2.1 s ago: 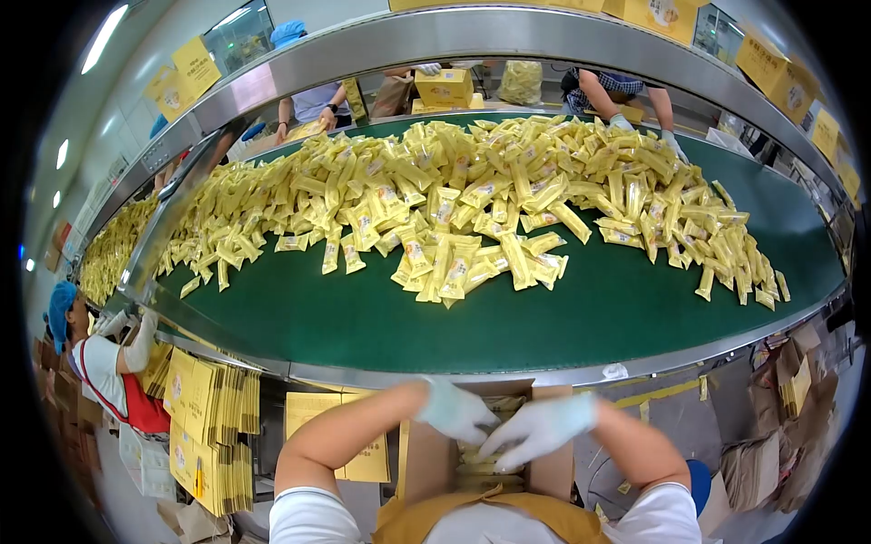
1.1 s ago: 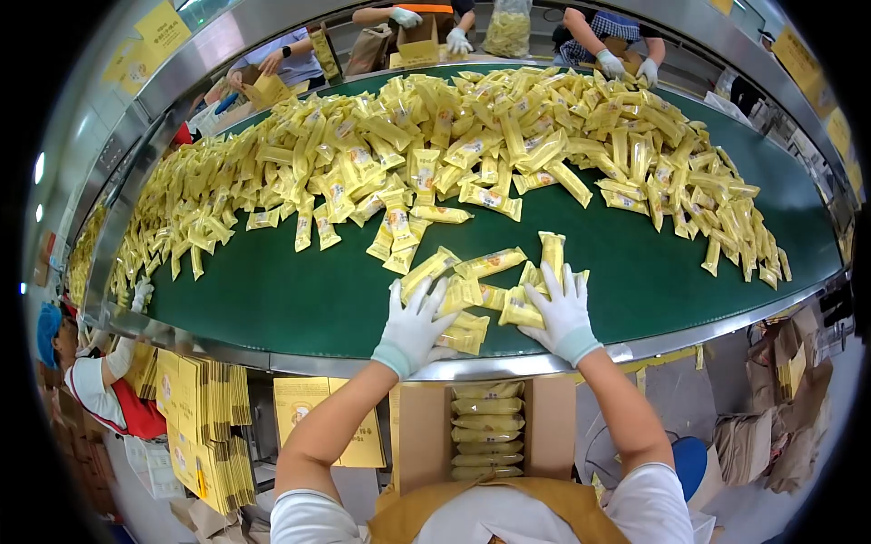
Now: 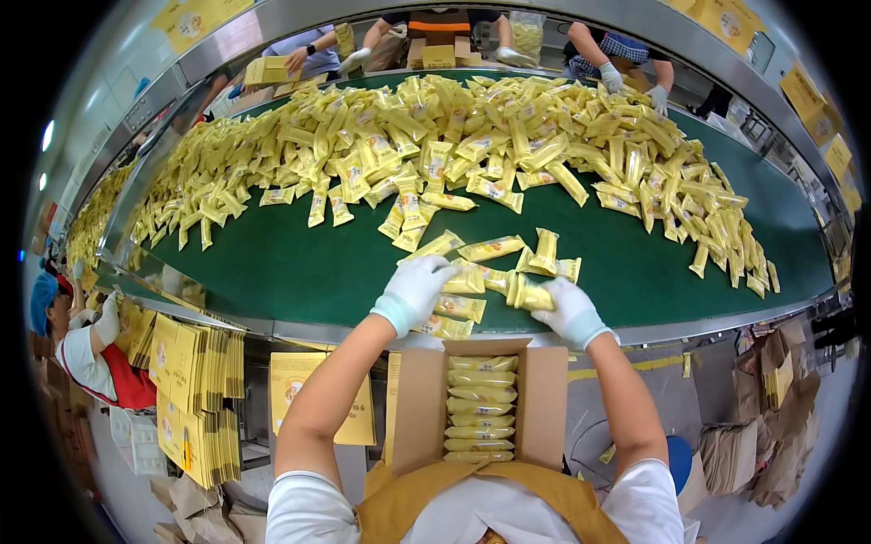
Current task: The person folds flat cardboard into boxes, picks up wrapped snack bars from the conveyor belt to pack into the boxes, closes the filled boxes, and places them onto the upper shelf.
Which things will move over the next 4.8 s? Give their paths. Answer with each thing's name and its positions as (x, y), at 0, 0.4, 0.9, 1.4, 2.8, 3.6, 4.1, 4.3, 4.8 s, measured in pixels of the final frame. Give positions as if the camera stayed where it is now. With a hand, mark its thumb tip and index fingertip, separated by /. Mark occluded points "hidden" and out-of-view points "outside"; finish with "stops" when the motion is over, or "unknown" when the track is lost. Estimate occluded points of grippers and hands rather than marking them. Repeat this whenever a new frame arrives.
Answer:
bunch of yellow snack bars: (449, 302) (456, 312) (449, 325) (425, 289) (448, 285) (493, 404) (495, 391) (494, 388) (482, 377)
bunch of yellow snack bars: (532, 294) (471, 268) (478, 280) (530, 293) (522, 301) (464, 443) (461, 447) (462, 447) (478, 429)
left hand: (441, 293)/(458, 262) (455, 315)/(455, 289) (440, 329)/(449, 308) (438, 319)/(428, 270) (457, 318)/(434, 251) (485, 440)/(499, 344) (488, 398)/(505, 355) (483, 403)/(505, 356) (428, 252)/(432, 240)
right hand: (536, 313)/(542, 290) (477, 281)/(489, 262) (500, 289)/(499, 275) (529, 323)/(543, 274) (522, 328)/(535, 275) (468, 447)/(447, 417) (466, 463)/(456, 425) (472, 458)/(460, 423) (570, 277)/(566, 277)

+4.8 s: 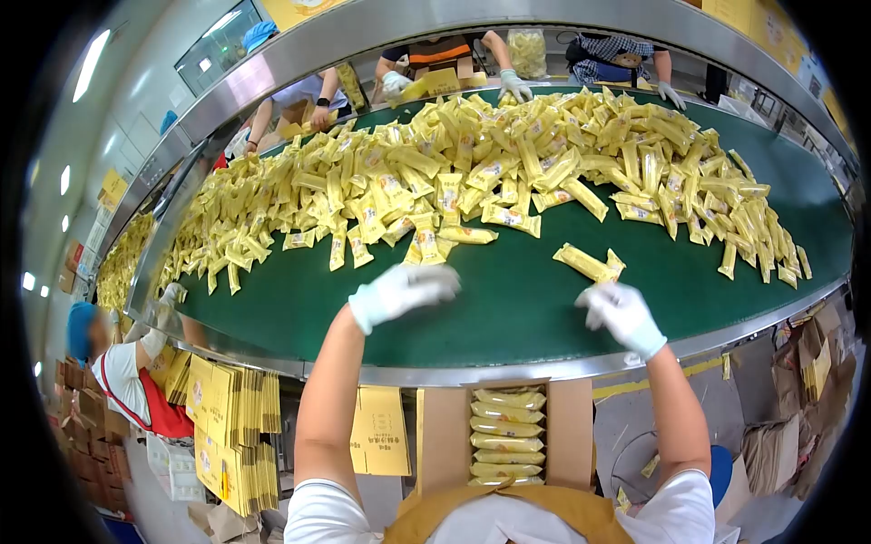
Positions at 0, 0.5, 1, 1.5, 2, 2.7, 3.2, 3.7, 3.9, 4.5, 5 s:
bunch of yellow snack bars: (426, 245) (449, 258) (443, 295) (451, 313) (441, 278) (439, 293) (441, 303) (399, 305) (400, 328) (517, 431) (516, 430)
bunch of yellow snack bars: (591, 264) (539, 281) (585, 304) (533, 305) (525, 273) (515, 282) (521, 292) (550, 370) (497, 458) (493, 484) (507, 485)
left hand: (440, 295)/(445, 280) (455, 290)/(447, 247) (436, 312)/(425, 284) (450, 333)/(434, 312) (430, 295)/(429, 273) (449, 319)/(436, 279) (450, 325)/(430, 278) (417, 315)/(389, 295) (406, 331)/(402, 311) (517, 459)/(516, 402) (533, 481)/(523, 412)
right hand: (588, 306)/(584, 305) (531, 306)/(535, 271) (589, 321)/(599, 288) (541, 327)/(550, 307) (539, 280)/(539, 270) (522, 290)/(523, 261) (523, 318)/(524, 262) (546, 412)/(563, 330) (517, 472)/(497, 423) (510, 491)/(500, 478) (524, 404)/(541, 380)

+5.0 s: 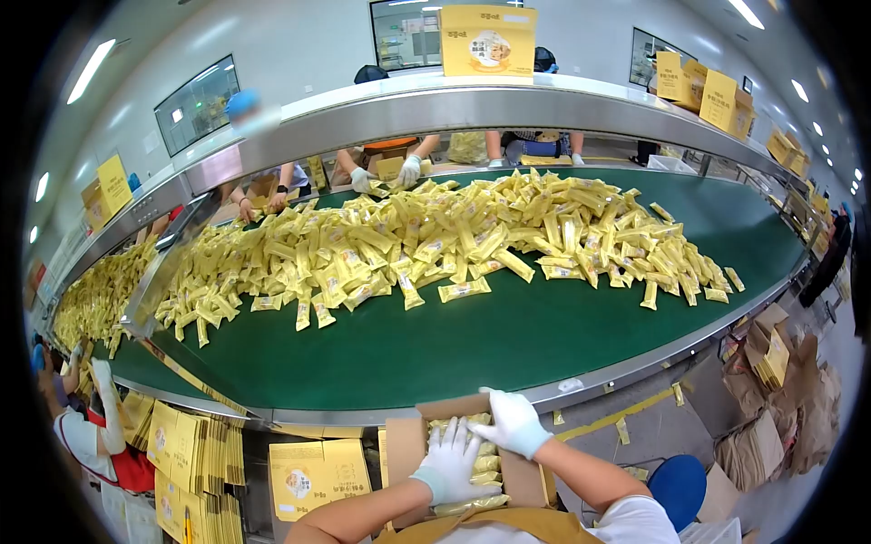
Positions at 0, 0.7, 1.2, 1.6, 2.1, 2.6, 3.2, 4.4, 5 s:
yellow cardboard box of snack bars: (463, 460) (485, 413) (459, 334) (382, 78) (552, 89) stops
left hand: (494, 488)/(474, 430) (407, 455)/(391, 428) (428, 395)/(377, 342) (332, 99)/(329, 88) (387, 145)/(369, 123) (518, 384)/(520, 352) (529, 377)/(527, 348) (528, 374)/(531, 344) (525, 384)/(532, 359)
right hand: (473, 420)/(485, 401) (539, 381)/(548, 384) (555, 324)/(542, 322) (463, 59)/(459, 40) (446, 128)/(451, 102) (653, 311)/(662, 307) (594, 246)/(594, 243) (583, 256)/(591, 251) (478, 282)/(484, 266)

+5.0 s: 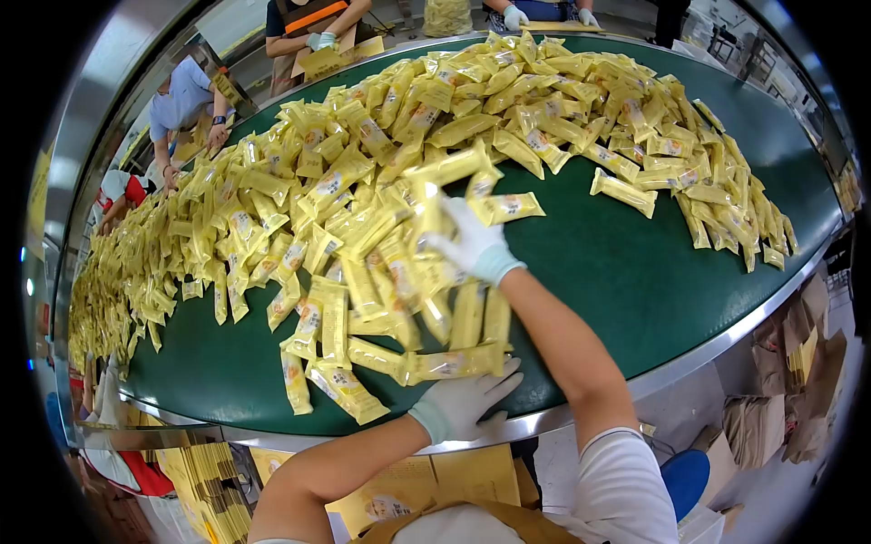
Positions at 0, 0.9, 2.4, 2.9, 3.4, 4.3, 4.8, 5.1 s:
yellow folding cardboard box: (425, 487) (425, 487) (425, 487) (425, 487) (431, 485) (474, 535) (484, 535) (495, 531)
left hand: (499, 419)/(515, 375) (501, 417)/(518, 374) (495, 473)/(506, 444) (366, 452)/(332, 413) (341, 488)/(304, 465) outside outside outside
right hand: (424, 239)/(440, 201) (519, 158)/(544, 145) (516, 387)/(537, 346) (367, 431)/(377, 381) (526, 479)/(540, 460) (562, 535)/(582, 476) outside/(585, 505) (550, 532)/(566, 500)

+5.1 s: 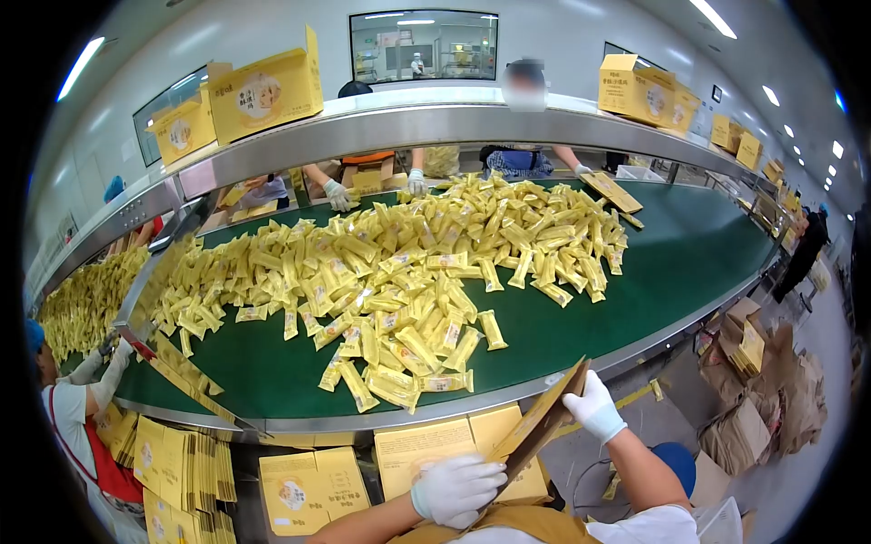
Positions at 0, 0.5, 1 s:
yellow folding cardboard box: (531, 432) (463, 462) (465, 461)
left hand: (481, 507)/(493, 493) (450, 480)/(433, 477) (456, 452)/(447, 430)
right hand: (566, 397)/(567, 381) (489, 461)/(501, 445) (511, 492)/(508, 440)

